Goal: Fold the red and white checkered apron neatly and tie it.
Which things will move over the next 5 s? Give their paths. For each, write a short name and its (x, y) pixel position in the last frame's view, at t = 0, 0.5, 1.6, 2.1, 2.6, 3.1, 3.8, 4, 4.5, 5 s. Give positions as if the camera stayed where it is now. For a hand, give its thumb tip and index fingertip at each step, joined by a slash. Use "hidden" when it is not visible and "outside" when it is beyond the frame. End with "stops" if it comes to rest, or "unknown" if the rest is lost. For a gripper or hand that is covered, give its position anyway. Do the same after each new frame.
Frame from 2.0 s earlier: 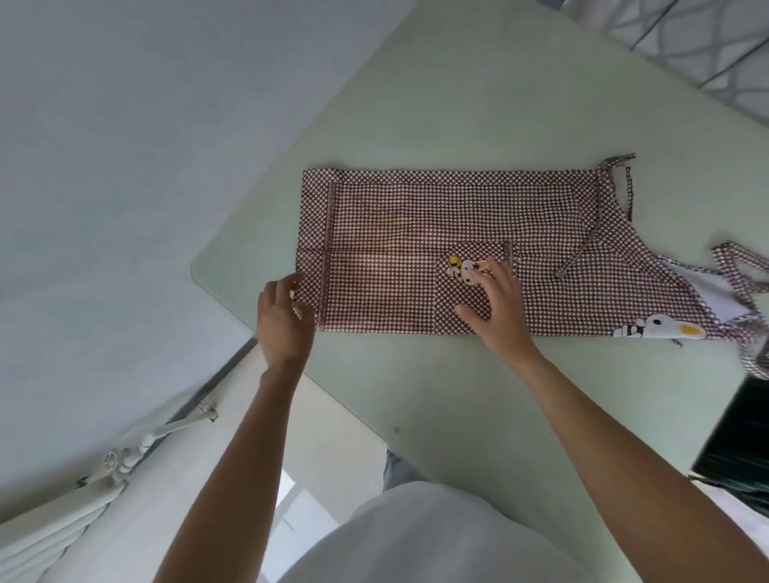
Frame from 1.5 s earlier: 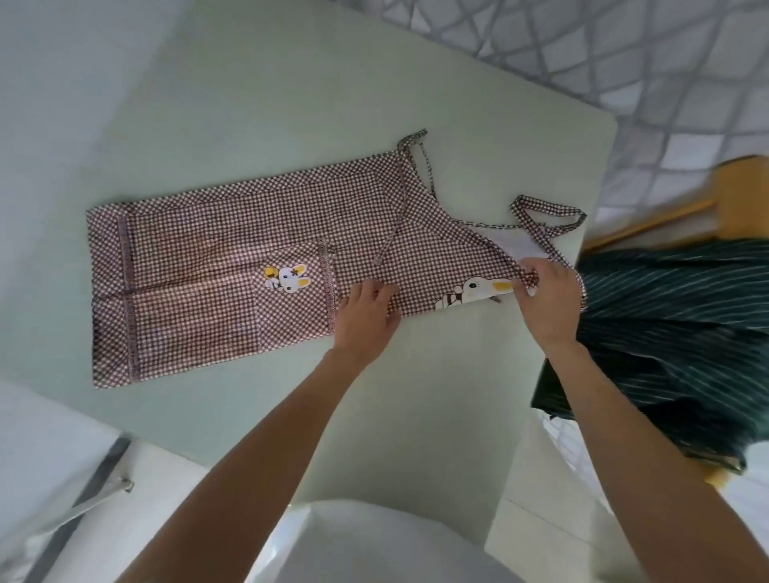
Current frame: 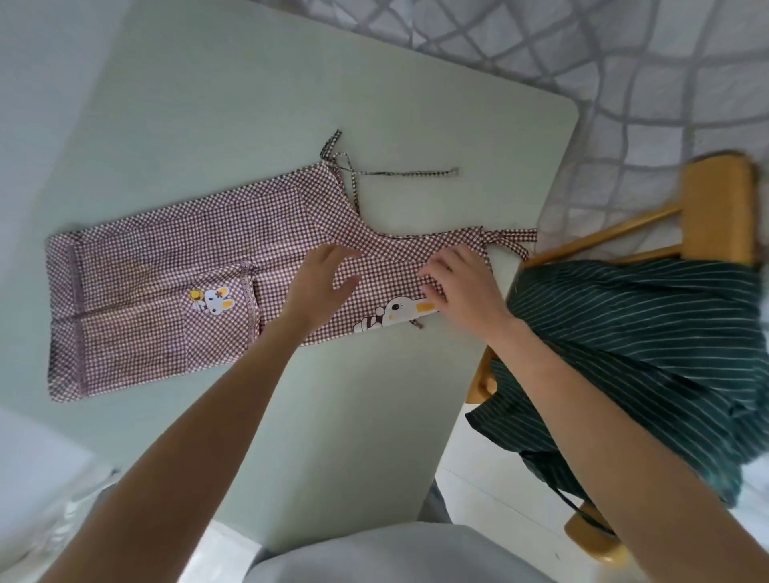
red and white checkered apron: (264, 276) (263, 281) (163, 311) (203, 275) (207, 274) (222, 268) (215, 265) (216, 263) (209, 266) (220, 268)
left hand: (358, 276)/(357, 257) (215, 379)/(201, 341) (46, 354)/(44, 350) (84, 265)/(84, 258) (108, 271)/(104, 253) (263, 305)/(266, 281) (268, 301)/(265, 282) (271, 299)/(266, 279) (206, 292)/(213, 277) (163, 316)/(162, 289)
right hand: (426, 282)/(427, 273) (286, 358)/(267, 343) (280, 301)/(279, 291) (291, 220)/(302, 214) (286, 235)/(302, 208) (385, 334)/(400, 319) (427, 189)/(454, 175) (434, 218)/(445, 173) (358, 256)/(359, 241) (195, 320)/(199, 285)

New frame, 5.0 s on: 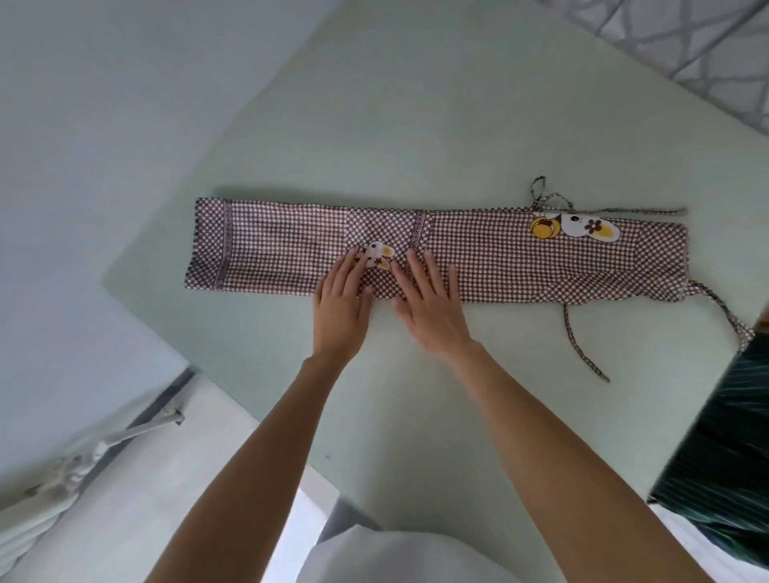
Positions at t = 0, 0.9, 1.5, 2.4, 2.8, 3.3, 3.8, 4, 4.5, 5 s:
red and white checkered apron: (439, 250) (429, 255) (477, 238) (517, 248) (548, 271) (557, 266) (562, 266) (557, 282) (545, 308) (542, 333)
left hand: (368, 284)/(363, 255) (199, 279)/(187, 278) (431, 217)/(428, 199) (437, 273)/(396, 258) (431, 296)/(447, 284) (431, 306)/(465, 287) (448, 223)/(451, 210) (427, 282)/(429, 277) (427, 386)/(443, 378) (489, 390)/(493, 383)
right hand: (395, 297)/(398, 261) (386, 289)/(388, 255) (453, 277)/(449, 252) (514, 270)/(535, 267) (640, 292)/(653, 288) (685, 294)/(706, 274) (549, 324)/(546, 306) (550, 344)/(548, 327) (569, 369)/(556, 344) (546, 395)/(544, 375)

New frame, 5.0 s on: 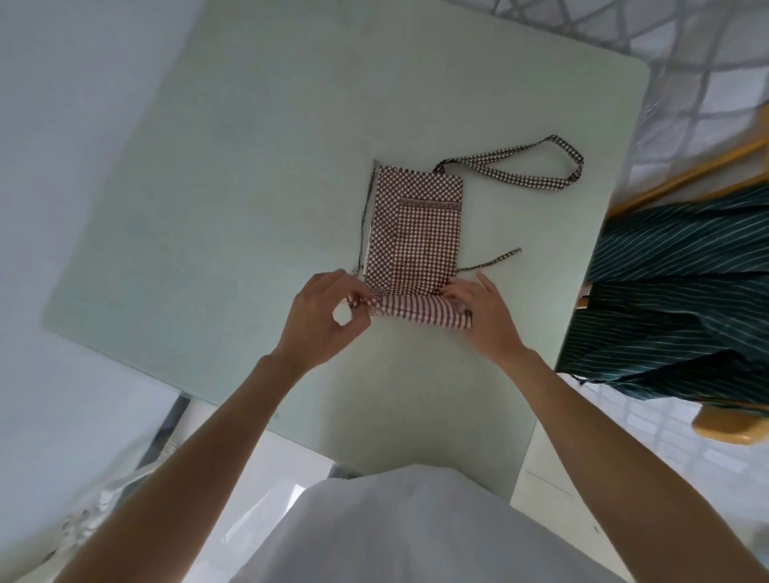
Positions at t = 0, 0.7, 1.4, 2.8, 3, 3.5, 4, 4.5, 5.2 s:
red and white checkered apron: (413, 250) (428, 239) (425, 238) (426, 213) (431, 226) (433, 261) (423, 266) (423, 265) (423, 242)
left hand: (362, 302)/(366, 295) (394, 189)/(396, 184) (390, 190)/(387, 178) (388, 206)/(374, 211) (363, 217)/(359, 207) (372, 245)/(376, 221) (418, 293)/(413, 255) (410, 321)/(406, 276) (401, 239)/(396, 257)
right hand: (447, 308)/(444, 292) (472, 256)/(479, 245) (471, 250)/(478, 239) (463, 186)/(470, 183) (469, 201)/(474, 199) (467, 277)/(473, 286) (437, 301)/(437, 279) (449, 289)/(445, 279) (434, 236)/(444, 228)

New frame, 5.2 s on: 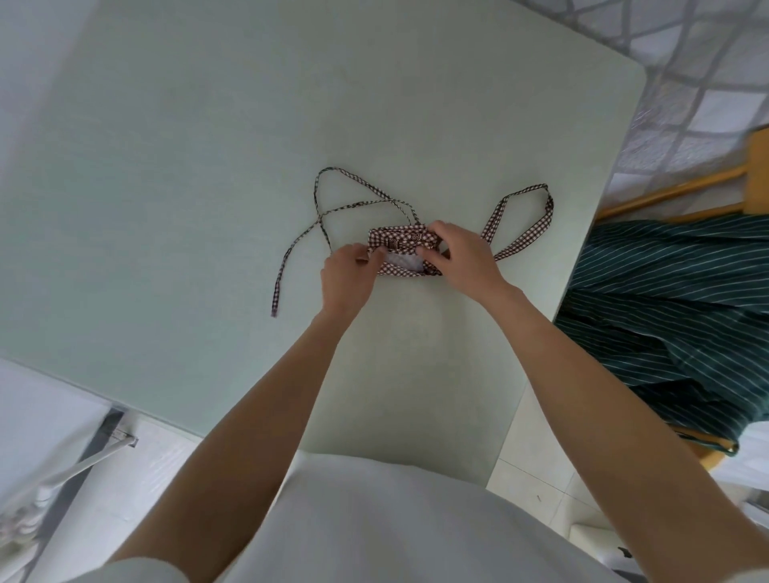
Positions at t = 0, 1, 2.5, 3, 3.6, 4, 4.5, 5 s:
red and white checkered apron: (404, 251) (394, 302) (431, 313) (437, 331) (435, 333) (438, 334) (454, 279) (427, 281)
left hand: (380, 248)/(374, 265) (379, 294)/(373, 279) (427, 282)/(435, 280) (422, 287)/(432, 277) (423, 264)/(426, 263) (424, 295)/(428, 287) (374, 313)/(381, 316) (375, 299)/(383, 267)
right hand: (416, 247)/(426, 236) (401, 298)/(406, 283) (431, 311)/(443, 285) (433, 320)/(444, 293) (432, 320)/(443, 296) (437, 323)/(444, 301) (476, 266)/(470, 265) (455, 269)/(443, 258)

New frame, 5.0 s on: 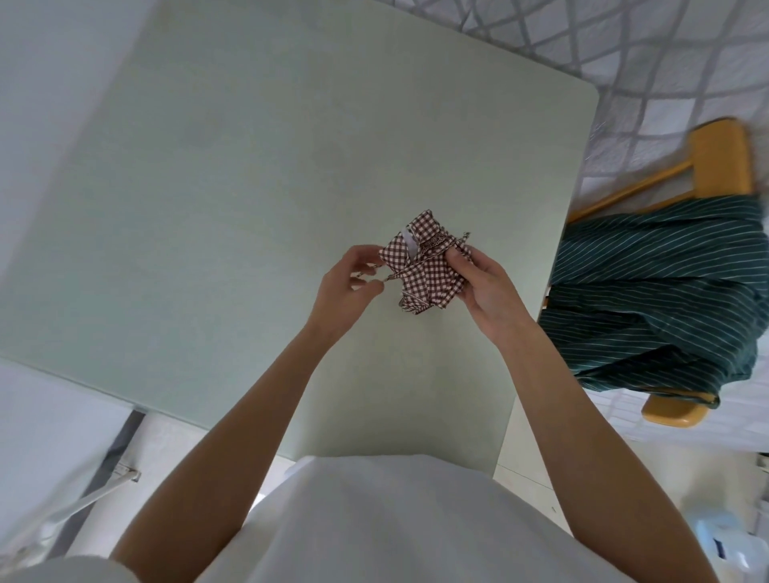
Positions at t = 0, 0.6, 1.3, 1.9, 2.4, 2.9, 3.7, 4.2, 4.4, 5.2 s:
red and white checkered apron: (424, 264) (414, 338) (406, 336) (421, 339) (427, 328) (423, 308) (428, 300) (400, 329) (401, 322) (373, 341)
left hand: (380, 284)/(385, 254) (395, 263)/(406, 269) (383, 304)/(373, 290) (401, 266)/(410, 273) (428, 294)/(441, 286) (399, 275)/(408, 276) (408, 292)/(397, 299) (408, 288)/(412, 285) (365, 243)/(368, 254) (359, 298)/(365, 300)
right hand: (448, 252)/(437, 243) (408, 320)/(418, 317) (403, 315)/(415, 299) (419, 329)/(431, 298) (440, 321)/(449, 295) (435, 300)/(452, 264) (426, 288)/(437, 272) (408, 321)/(401, 281) (413, 317)/(406, 287) (369, 333)/(360, 310)

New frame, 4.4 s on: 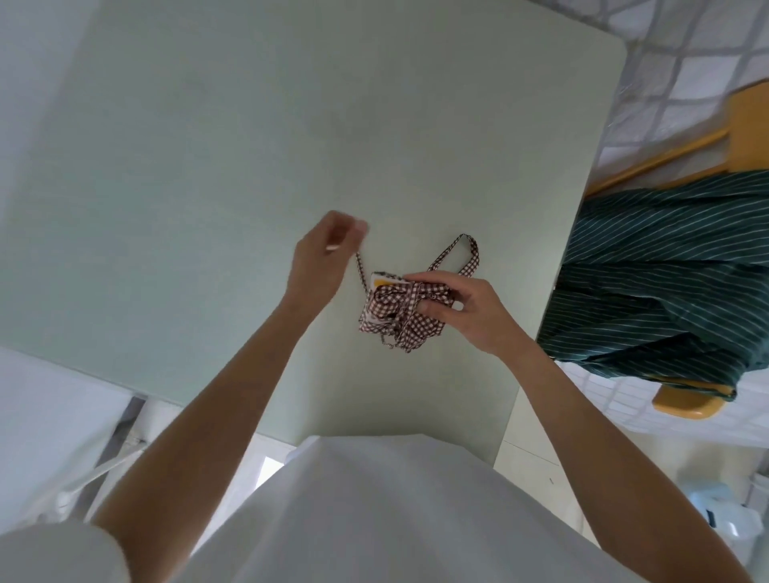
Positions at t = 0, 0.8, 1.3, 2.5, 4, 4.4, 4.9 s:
red and white checkered apron: (402, 311) (373, 329) (377, 339) (374, 345) (369, 336) (366, 329) (378, 333)
left hand: (364, 225)/(367, 237) (359, 283)/(364, 285) (358, 327)/(359, 304) (357, 314)/(363, 306) (336, 283)/(344, 281) (353, 257)/(358, 254) (365, 295)/(370, 286)
right hand: (415, 305)/(408, 274) (369, 320)/(359, 296) (365, 294)/(361, 281) (366, 308)/(359, 301) (359, 283)/(357, 282) (354, 283)/(356, 281) (376, 286)/(377, 279)

